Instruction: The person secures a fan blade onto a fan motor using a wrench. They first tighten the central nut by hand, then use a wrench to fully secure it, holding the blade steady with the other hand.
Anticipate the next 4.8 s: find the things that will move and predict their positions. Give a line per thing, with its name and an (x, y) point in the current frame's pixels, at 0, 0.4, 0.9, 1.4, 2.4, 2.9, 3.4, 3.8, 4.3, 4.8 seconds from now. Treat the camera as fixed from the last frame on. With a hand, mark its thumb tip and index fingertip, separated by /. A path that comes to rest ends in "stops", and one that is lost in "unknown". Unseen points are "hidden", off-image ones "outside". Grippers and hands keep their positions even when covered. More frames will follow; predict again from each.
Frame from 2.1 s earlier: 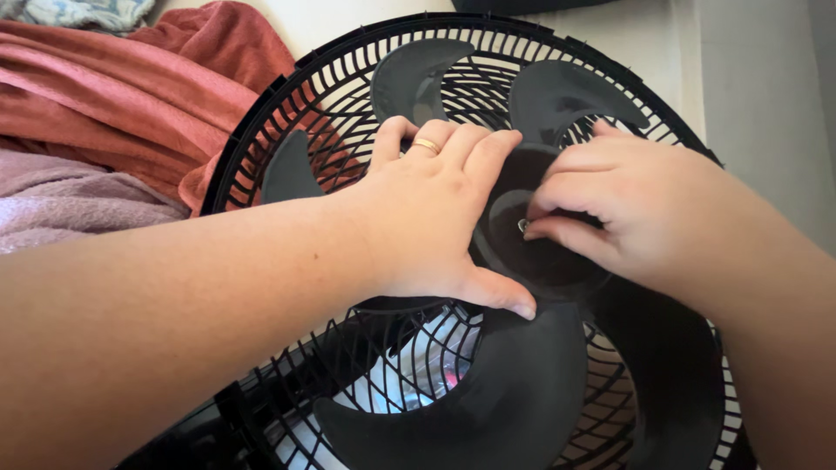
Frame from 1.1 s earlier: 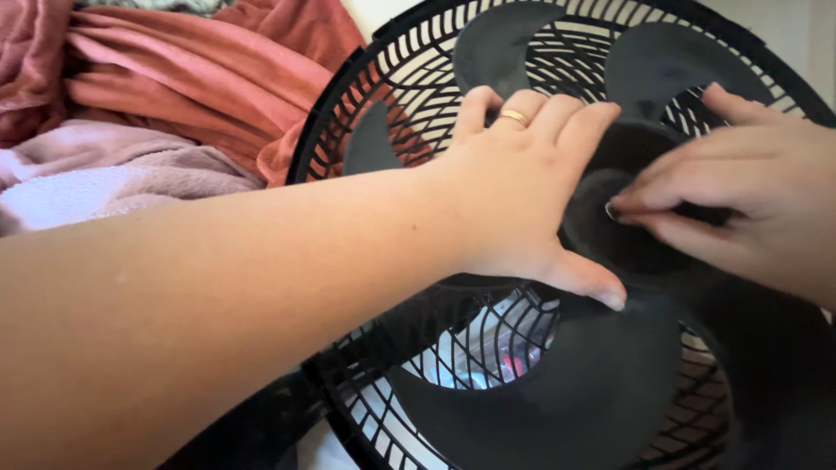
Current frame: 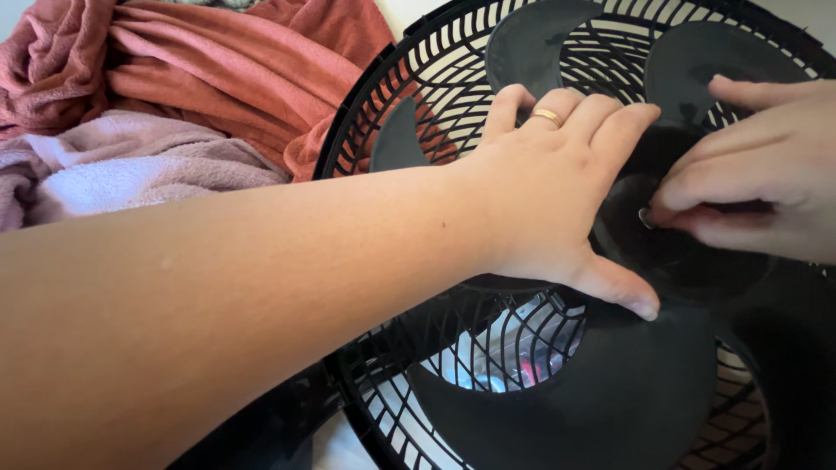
small metal nut: (648, 217) (651, 219) (659, 218) (656, 219) (665, 217) stops
right hand: (678, 231)/(655, 213) (688, 222)/(659, 208) (693, 215)/(664, 208) (683, 236)/(665, 206) (694, 219)/(667, 200) (696, 226)/(667, 205) (698, 224)/(679, 200) (692, 221)/(666, 201) (704, 226)/(665, 209) (695, 222)/(675, 199)

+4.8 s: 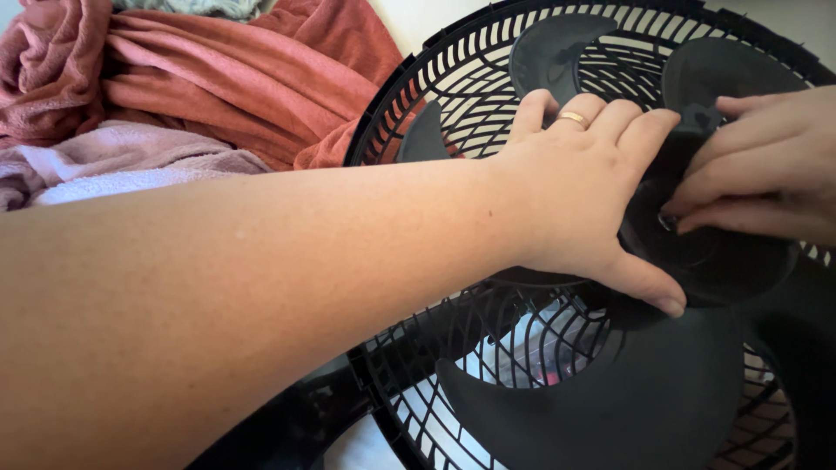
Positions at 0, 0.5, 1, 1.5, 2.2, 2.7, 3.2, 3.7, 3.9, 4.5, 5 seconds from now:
right hand: (695, 228)/(676, 206) (691, 239)/(680, 212) (711, 220)/(682, 205) (699, 221)/(676, 210) (699, 231)/(669, 212) (711, 235)/(674, 217) (706, 222)/(675, 214) (698, 236)/(670, 210) (705, 227)/(674, 210) (699, 227)/(676, 207) (688, 232)/(662, 213)

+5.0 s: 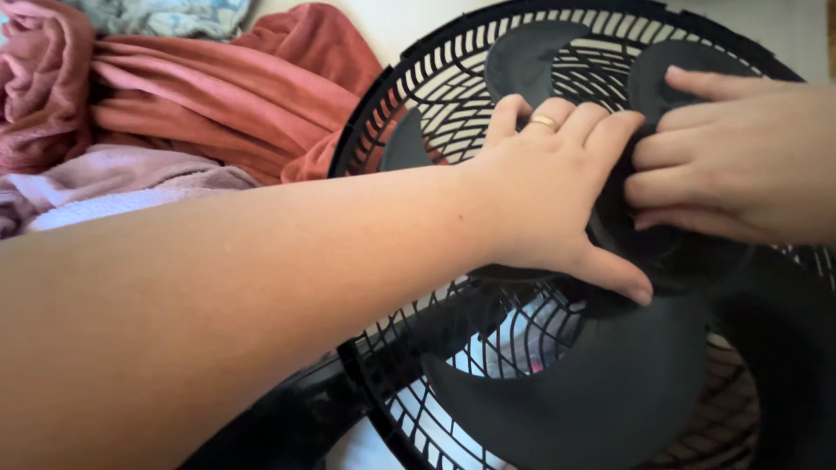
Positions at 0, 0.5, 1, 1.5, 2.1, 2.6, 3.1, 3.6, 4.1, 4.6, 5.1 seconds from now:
right hand: (668, 227)/(643, 209) (691, 233)/(656, 218) (692, 224)/(653, 203) (684, 237)/(661, 211) (676, 227)/(664, 208) (675, 232)/(663, 202) (677, 223)/(672, 197) (709, 231)/(701, 206) (701, 221)/(693, 195) (677, 229)/(671, 204) (671, 235)/(666, 204)

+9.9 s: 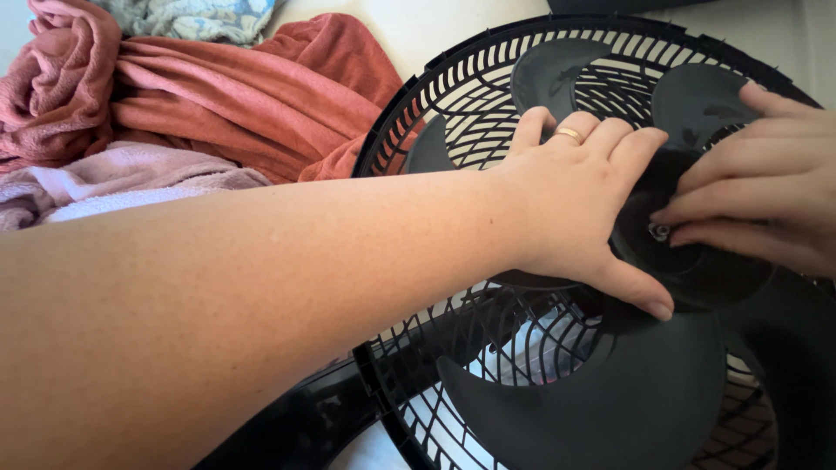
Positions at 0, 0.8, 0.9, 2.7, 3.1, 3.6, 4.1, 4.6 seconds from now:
silver combination wrench: hidden hidden hidden hidden outside outside outside (806, 169)
right hand: (690, 245)/(668, 217) (689, 239)/(682, 218) (690, 240)/(682, 217) outside outside outside outside (768, 180)/(779, 152)

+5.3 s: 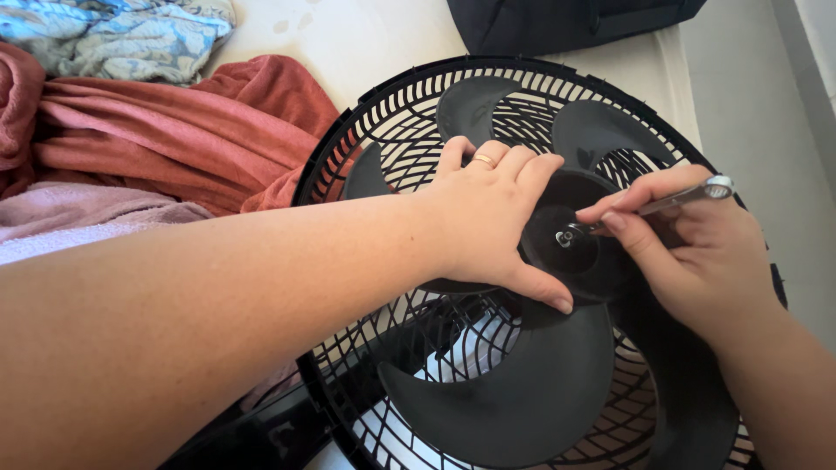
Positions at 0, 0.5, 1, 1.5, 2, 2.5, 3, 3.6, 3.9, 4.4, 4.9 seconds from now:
silver combination wrench: (650, 208) (654, 210) (655, 201) (662, 200) (639, 209) (617, 191) (625, 191) (610, 202) (599, 207) (639, 178) (656, 180)
right hand: (618, 216)/(626, 198) (622, 218)/(631, 201) (627, 208)/(634, 192) (629, 207)/(638, 190) (608, 221)/(619, 200) (580, 217)/(594, 194) (621, 192)/(614, 178) (612, 205)/(599, 192) (606, 209)/(590, 190) (635, 178)/(634, 172) (637, 186)/(634, 175)

